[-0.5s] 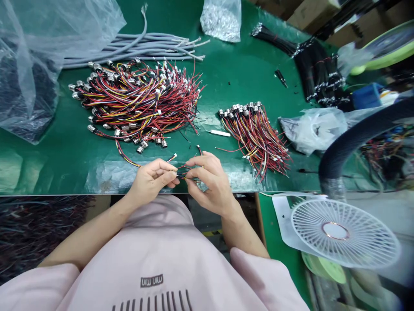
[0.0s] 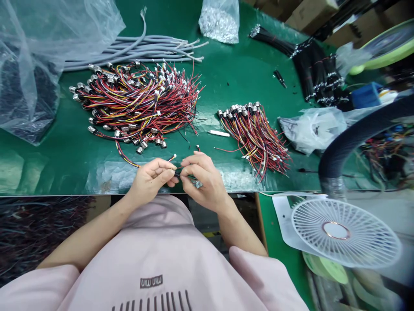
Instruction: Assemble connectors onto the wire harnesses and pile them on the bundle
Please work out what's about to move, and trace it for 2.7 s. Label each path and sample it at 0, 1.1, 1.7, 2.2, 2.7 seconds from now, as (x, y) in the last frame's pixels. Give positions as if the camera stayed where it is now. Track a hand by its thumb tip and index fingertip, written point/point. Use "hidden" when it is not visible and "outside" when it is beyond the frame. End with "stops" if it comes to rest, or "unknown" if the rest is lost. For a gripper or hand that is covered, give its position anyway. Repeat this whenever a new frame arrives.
left hand: (175, 170)/(174, 170) (179, 172)/(175, 179) (177, 171)/(175, 176) (175, 171)/(174, 174) (175, 172)/(177, 170)
right hand: (184, 175)/(182, 179) (190, 181)/(186, 186) (188, 182)/(184, 185) stops

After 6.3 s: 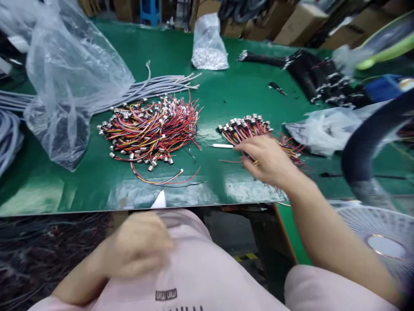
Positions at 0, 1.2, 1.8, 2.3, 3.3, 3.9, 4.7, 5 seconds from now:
multicolored wire harness with metal connector: (157, 183) (176, 193) (186, 191) (193, 191) (174, 191) (163, 191) (161, 191) (167, 182)
right hand: (243, 158)/(234, 154) (190, 205)/(177, 185) (194, 188)/(191, 185) (219, 177)/(218, 173) (197, 159)/(196, 161) (165, 198)/(162, 190) (165, 187)/(160, 190) (175, 173)/(170, 177)

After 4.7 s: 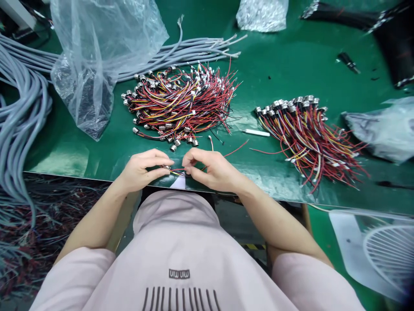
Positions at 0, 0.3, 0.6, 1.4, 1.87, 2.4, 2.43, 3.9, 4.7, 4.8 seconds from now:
multicolored wire harness with metal connector: (186, 172) (192, 163) (191, 156) (203, 171) (203, 166) (209, 162) (208, 163) (199, 166) (210, 170) (210, 170)
left hand: (171, 171)/(176, 165) (167, 167)/(170, 162) (164, 164)/(167, 161) (216, 143)/(214, 144) (225, 129)/(222, 131) (204, 150)/(204, 148) (202, 151)/(201, 149) (201, 167)/(194, 144) (208, 169)/(220, 164) (212, 168)/(219, 170)
right hand: (190, 168)/(185, 171) (203, 155)/(195, 158) (229, 138)/(229, 142) (237, 157)/(249, 138) (236, 159)/(233, 149) (226, 165)/(219, 163) (225, 166)/(218, 164) (197, 173)/(194, 159) (227, 161)/(224, 165) (227, 159)/(227, 162)

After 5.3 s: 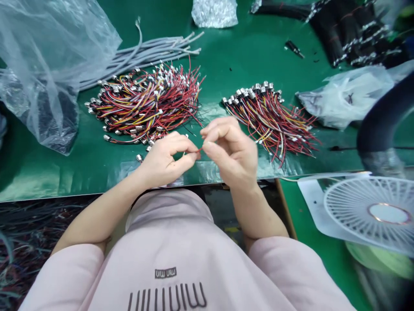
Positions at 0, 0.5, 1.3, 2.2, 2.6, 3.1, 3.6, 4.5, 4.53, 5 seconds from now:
multicolored wire harness with metal connector: (194, 154) (190, 156) (177, 167) (174, 162) (175, 154) (174, 154) (171, 155) (177, 152) (177, 154) (175, 167)
left hand: (196, 154)/(196, 163) (166, 162)/(168, 163) (159, 164)/(160, 160) (156, 160)/(160, 162) (143, 157)/(146, 159) (137, 152)/(143, 156) (136, 150)/(141, 154) (151, 158)/(155, 154) (151, 158)/(155, 153) (152, 162)/(157, 154)
right hand: (202, 144)/(205, 148) (265, 134)/(264, 139) (174, 168)/(173, 168) (175, 157)/(175, 161) (212, 139)/(212, 142) (246, 127)/(241, 129) (180, 160)/(180, 164) (191, 155)/(191, 159) (192, 153)/(191, 156) (190, 144)/(183, 145)

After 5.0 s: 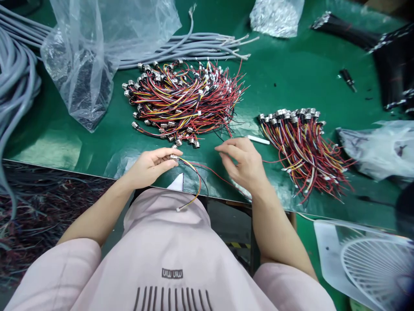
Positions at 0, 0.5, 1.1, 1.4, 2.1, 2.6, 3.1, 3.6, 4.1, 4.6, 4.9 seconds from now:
multicolored wire harness with metal connector: (199, 174) (197, 173) (198, 172) (216, 162) (214, 172) (212, 182) (208, 178) (206, 182) (202, 178) stops
left hand: (179, 163)/(183, 156) (177, 161)/(181, 154) (176, 155)/(180, 148) (183, 161)/(185, 155) (190, 167)/(192, 158) (189, 165)/(191, 159) (184, 160)/(188, 158) (186, 159)/(188, 161) (178, 158)/(185, 155) (180, 158)/(186, 157) (177, 155)/(183, 152)
right hand: (220, 154)/(211, 152) (205, 151)/(200, 155) (195, 173)/(189, 150) (232, 166)/(223, 164) (214, 172)/(210, 171) (201, 167)/(197, 169) (196, 166)/(195, 169) (193, 164)/(192, 170) (194, 166)/(195, 166) (198, 169)/(196, 168) (204, 175)/(199, 170)

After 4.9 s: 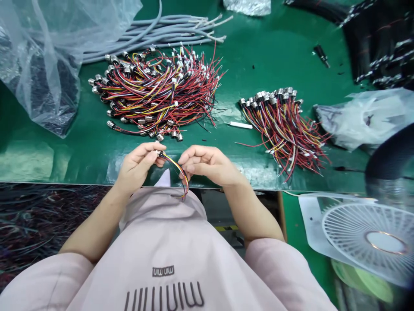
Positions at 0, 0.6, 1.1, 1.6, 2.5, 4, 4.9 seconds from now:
left hand: (157, 152)/(163, 148) (161, 158)/(166, 152) (167, 159)/(171, 151) (168, 160)/(171, 154) (171, 164)/(173, 156) stops
right hand: (185, 169)/(181, 164) (185, 170)/(188, 171) (180, 161)/(182, 165) (177, 164)/(182, 167) (182, 162)/(183, 170) (179, 165)/(174, 169) (180, 164)/(173, 169)

